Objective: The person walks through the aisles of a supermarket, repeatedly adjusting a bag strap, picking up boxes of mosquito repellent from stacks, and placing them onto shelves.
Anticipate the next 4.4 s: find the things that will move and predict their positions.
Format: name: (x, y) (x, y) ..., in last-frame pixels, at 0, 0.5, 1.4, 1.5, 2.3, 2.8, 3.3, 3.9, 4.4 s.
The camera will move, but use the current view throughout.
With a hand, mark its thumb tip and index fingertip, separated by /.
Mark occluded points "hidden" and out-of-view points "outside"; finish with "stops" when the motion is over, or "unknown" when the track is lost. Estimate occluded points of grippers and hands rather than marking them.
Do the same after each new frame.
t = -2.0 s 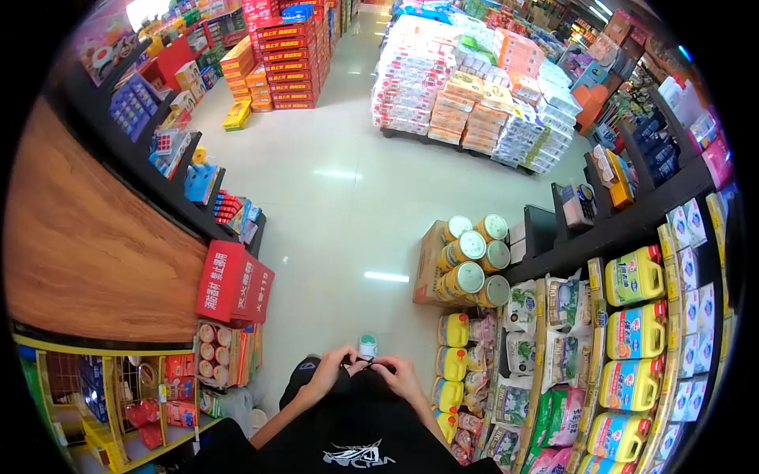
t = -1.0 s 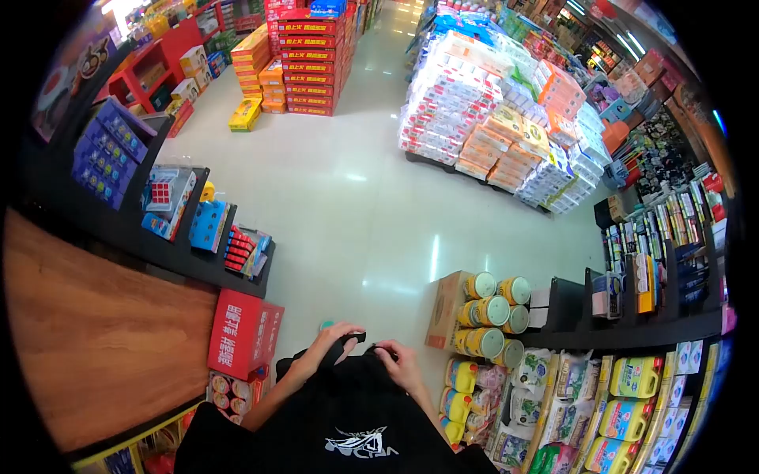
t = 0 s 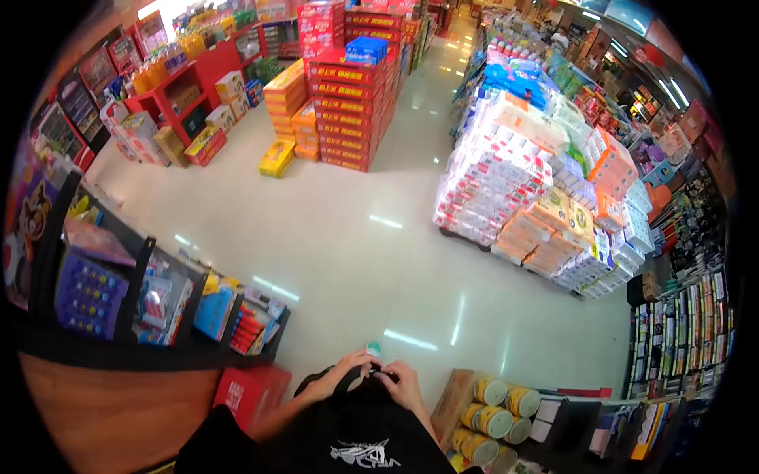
left hand: (367, 368)/(379, 366) (388, 312)/(392, 307) (361, 196)/(362, 194) (360, 191)/(361, 189) (365, 136)/(366, 136) (376, 127)/(378, 125) (374, 91)/(374, 93) (340, 84)/(343, 85) (345, 56)/(339, 52)
right hand: (379, 375)/(384, 371) (389, 331)/(391, 326) (363, 214)/(365, 211) (362, 211)/(365, 209) (366, 147)/(367, 146) (378, 133)/(381, 136) (374, 107)/(375, 111) (377, 79)/(386, 78) (362, 61)/(377, 56)

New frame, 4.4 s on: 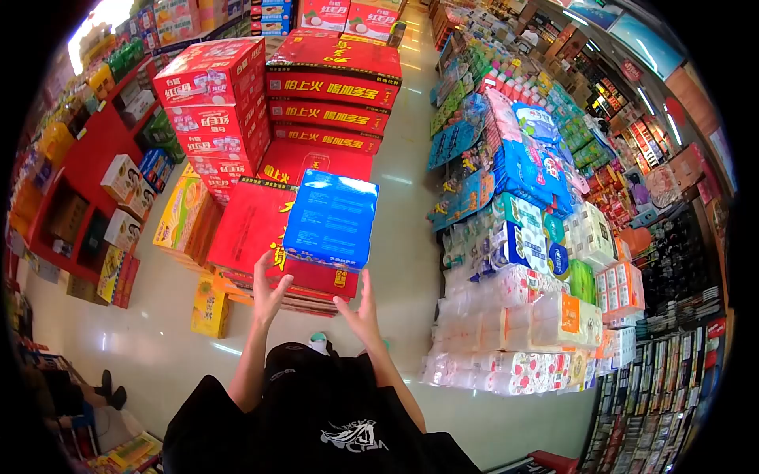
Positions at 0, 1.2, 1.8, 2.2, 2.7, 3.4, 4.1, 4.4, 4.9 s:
blue mosquito repellent box: (325, 250) (322, 275) (321, 290) (320, 292) (320, 291) (319, 285) (319, 282) stops
left hand: (290, 275)/(271, 252) (297, 290)/(271, 263) (292, 298)/(277, 275) (291, 298)/(281, 277) (290, 294)/(281, 275) (289, 284)/(281, 270) (290, 277)/(284, 264) (293, 279)/(287, 264) (300, 291)/(291, 273)

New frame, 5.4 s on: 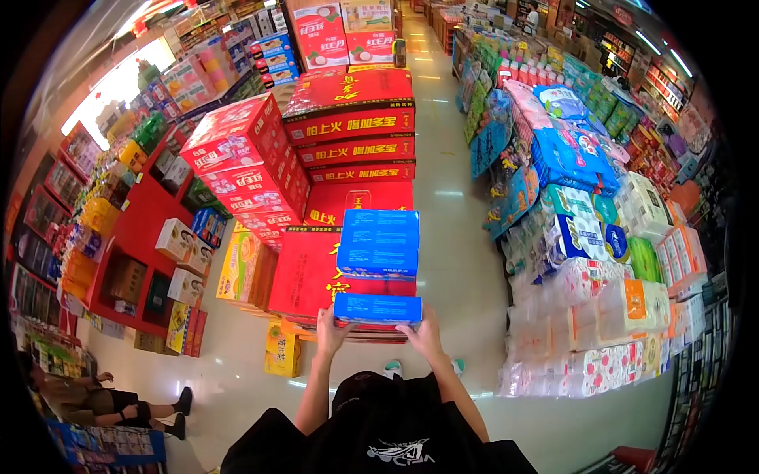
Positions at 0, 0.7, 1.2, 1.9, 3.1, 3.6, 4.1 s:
blue mosquito repellent box: (377, 309) (387, 329) (407, 340) (412, 330) (487, 410) outside outside
left hand: (357, 323)/(345, 308) (363, 350)/(352, 326) (369, 360)/(361, 324) (372, 353)/(362, 315) (441, 422)/(446, 382) outside/(521, 462) outside
right hand: (399, 327)/(414, 300) (413, 351)/(428, 323) (424, 366)/(445, 337) (430, 361)/(453, 333) (486, 446)/(516, 422) outside outside

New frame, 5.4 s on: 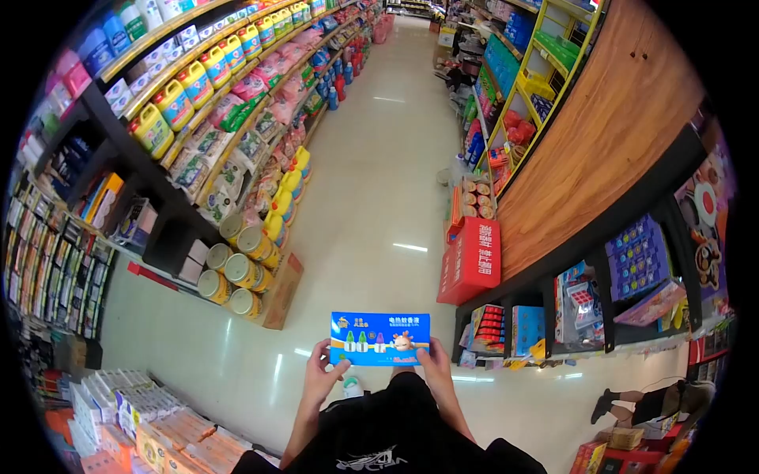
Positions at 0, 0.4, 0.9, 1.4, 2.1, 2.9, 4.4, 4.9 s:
blue mosquito repellent box: (379, 339) (419, 273) (421, 240) (394, 169) (379, 116) (392, 90) (401, 60) (412, 47)
left hand: (349, 362)/(334, 340) (394, 291)/(387, 285) (404, 251)/(396, 234) (368, 175)/(368, 174) (351, 105)/(351, 103) (371, 83)/(370, 82) (386, 51)/(389, 52) (400, 40)/(401, 43)
right hand: (416, 348)/(419, 335) (451, 271)/(458, 271) (453, 242)/(468, 214) (414, 157)/(430, 158) (407, 121)/(405, 127) (414, 89)/(415, 93) (411, 57)/(413, 61) (421, 45)/(426, 49)

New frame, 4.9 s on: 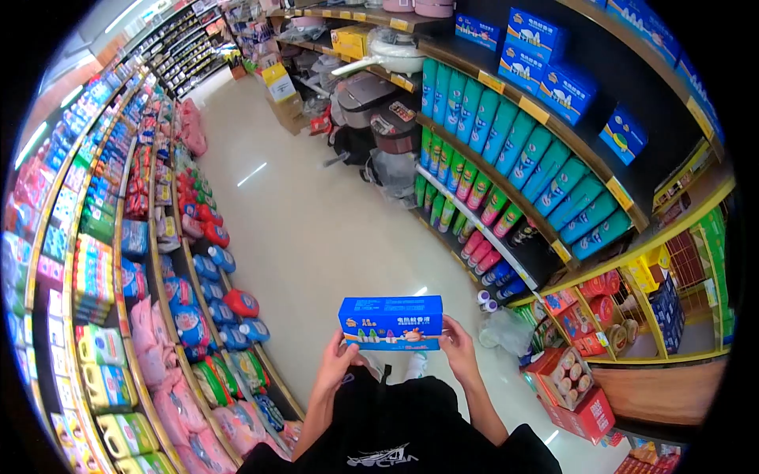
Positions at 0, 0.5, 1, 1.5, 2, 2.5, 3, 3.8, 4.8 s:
blue mosquito repellent box: (391, 324) (349, 231) (361, 183) (428, 36) (472, 22) (474, 32) (468, 22) (474, 34) hidden
left hand: (358, 344)/(352, 326) (300, 231)/(318, 228) (315, 173)/(335, 178) (389, 24)/(403, 33) (459, 5)/(458, 18) (457, 28)/(467, 17) (458, 20)/(468, 6) (399, 249)/(410, 266) (453, 431)/(451, 432)
right hand: (437, 336)/(440, 317) (380, 253)/(392, 228) (386, 201)/(402, 187) (453, 55)/(469, 50) (493, 15)/(503, 33) (487, 24)/(499, 38) (455, 21)/(484, 28) (372, 281)/(373, 283) (416, 425)/(406, 422)

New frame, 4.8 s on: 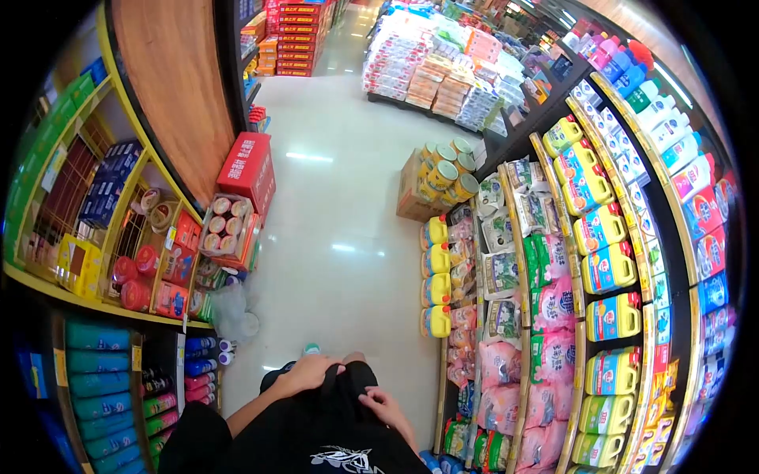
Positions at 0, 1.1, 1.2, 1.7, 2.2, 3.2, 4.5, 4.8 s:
left hand: (340, 371)/(342, 364) (408, 168)/(406, 170) (400, 187)/(397, 189) (391, 133)/(382, 130) (374, 106)/(366, 104) (381, 69)/(375, 68) (342, 41)/(343, 45) (348, 33)/(349, 36)
right hand: (362, 395)/(368, 401) (433, 185)/(427, 187) (428, 179)/(424, 182) (395, 138)/(397, 144) (378, 116)/(380, 120) (384, 70)/(383, 72) (346, 36)/(346, 34) (352, 29)/(352, 27)

